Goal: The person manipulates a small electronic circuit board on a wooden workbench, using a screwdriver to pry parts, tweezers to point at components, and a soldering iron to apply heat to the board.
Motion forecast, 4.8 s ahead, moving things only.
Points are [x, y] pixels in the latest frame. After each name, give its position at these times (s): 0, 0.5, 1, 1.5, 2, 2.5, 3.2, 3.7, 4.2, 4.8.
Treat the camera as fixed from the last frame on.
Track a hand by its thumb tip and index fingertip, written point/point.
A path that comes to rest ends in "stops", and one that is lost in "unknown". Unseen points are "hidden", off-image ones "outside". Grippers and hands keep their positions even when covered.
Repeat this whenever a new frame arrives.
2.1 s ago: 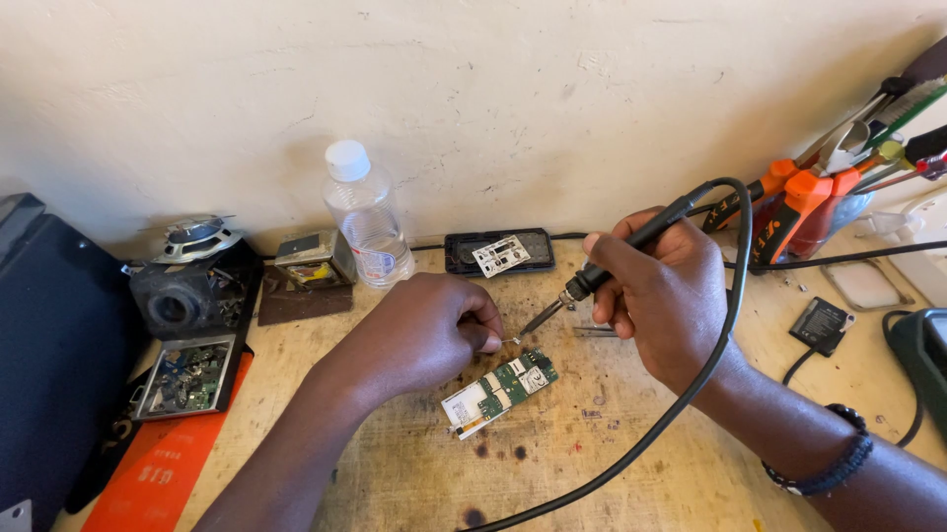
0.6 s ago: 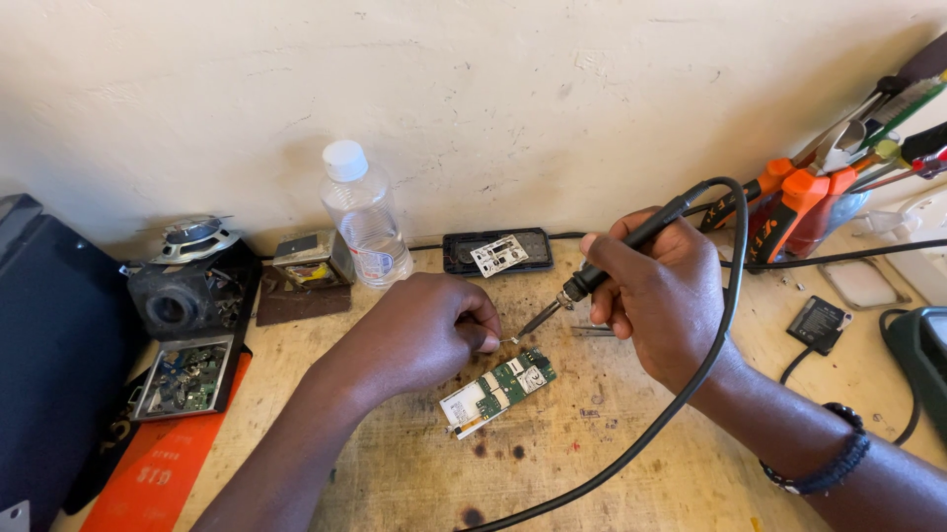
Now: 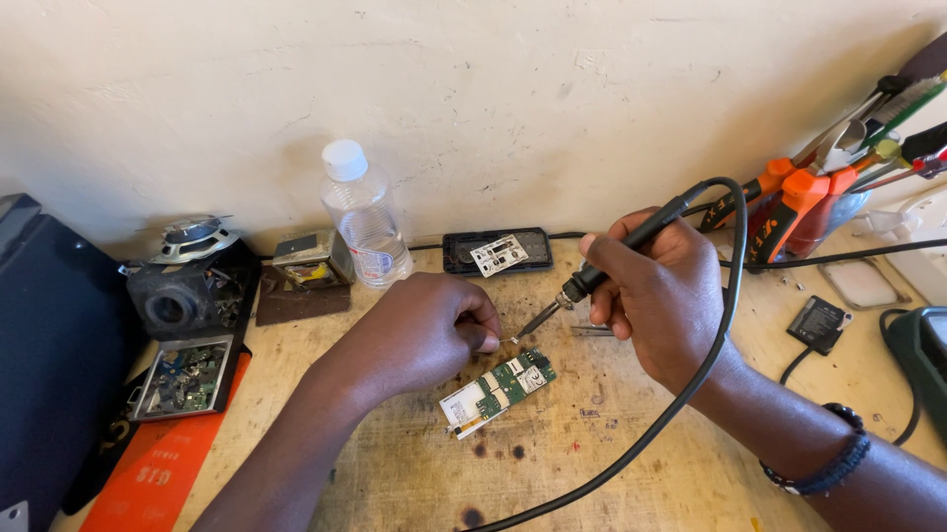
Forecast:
black soldering iron: [611, 256] [611, 255] [627, 245] [618, 166] outside [104, 295] [110, 383] stops
thin piece of solder wire: [505, 340] [504, 339] [507, 338] [518, 335] hidden hidden [486, 253] [516, 253] hidden hidden
left hand: [494, 336]/[492, 344] [491, 335]/[489, 342] [495, 337]/[491, 342] [509, 325]/[512, 328] [514, 284]/[514, 294] [544, 340]/[528, 376] [476, 264]/[485, 268] [503, 264]/[510, 260] [442, 210]/[446, 204] [467, 319]/[466, 320]
right hand: [589, 241]/[596, 250] [587, 241]/[595, 250] [601, 229]/[611, 237] [599, 149]/[620, 161] outside/[37, 189] [140, 318]/[122, 279] outside/[350, 531] outside [367, 384]/[277, 420] [501, 297]/[490, 296]

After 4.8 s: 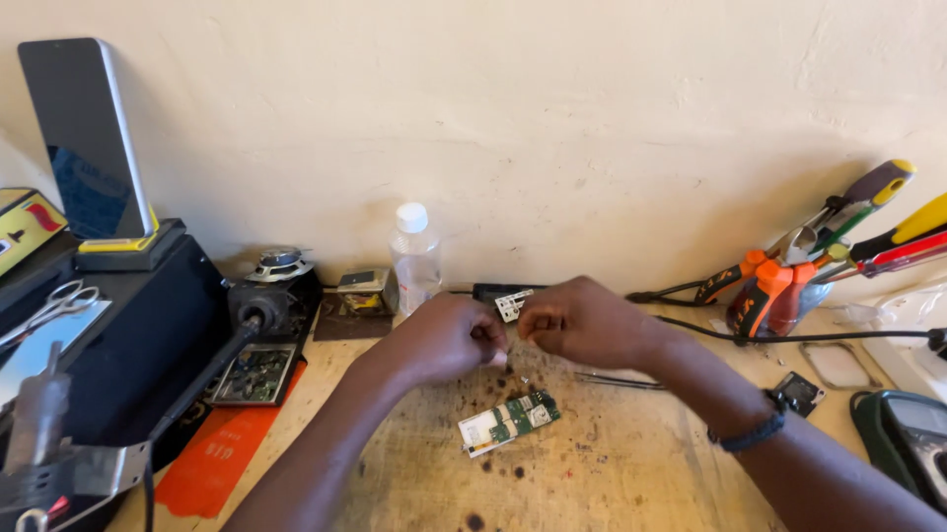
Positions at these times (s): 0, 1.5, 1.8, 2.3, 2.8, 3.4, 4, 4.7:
green phone circuit board: [509, 423] [496, 427] [493, 424] [506, 370] [506, 344] [509, 354] [528, 335] [535, 327]
left hand: [499, 354]/[497, 355] [511, 452]/[512, 410] [518, 426]/[519, 403] [529, 359]/[538, 345] [524, 331]/[532, 312] [528, 331]/[531, 313] [533, 327]/[534, 310] [532, 328]/[539, 306]
right hand: [531, 337]/[522, 336] [530, 382]/[535, 377] [531, 382]/[536, 379] [550, 327]/[554, 318] [559, 313]/[553, 300] stops

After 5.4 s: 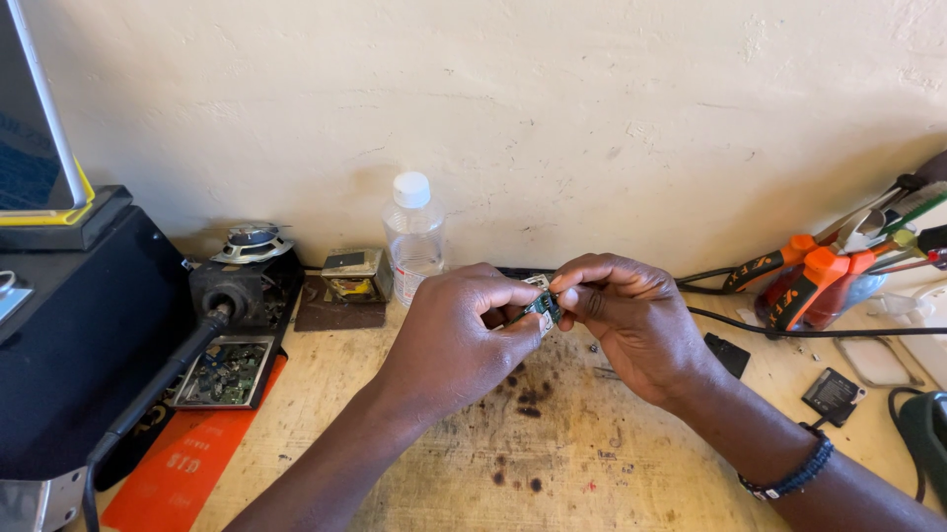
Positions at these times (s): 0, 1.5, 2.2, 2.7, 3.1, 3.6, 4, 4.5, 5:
green phone circuit board: [539, 312] [536, 306] [510, 344] [501, 337] stops
left hand: [541, 315]/[548, 290] [534, 310]/[547, 290] [531, 318]/[540, 297] [527, 317]/[538, 295] stops

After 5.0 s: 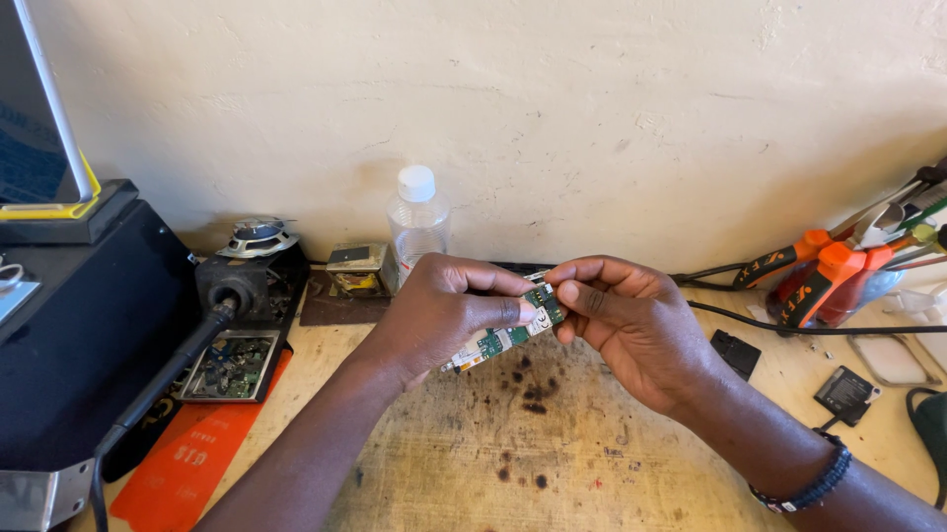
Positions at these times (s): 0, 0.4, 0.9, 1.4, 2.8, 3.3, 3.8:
green phone circuit board: [506, 330] [505, 329] [499, 326] [515, 303] [548, 283] [539, 288] [518, 330]
left hand: [531, 319]/[541, 288] [530, 319]/[539, 289] [525, 312]/[534, 282] [535, 328]/[537, 264] [535, 297]/[540, 278] [521, 295]/[533, 273] [553, 303]/[549, 275]
right hand: [564, 289]/[551, 278] [562, 290]/[549, 277] [557, 299]/[547, 281] [552, 296]/[554, 289] [551, 292]/[557, 291] [562, 279]/[564, 280] [575, 280]/[580, 277]

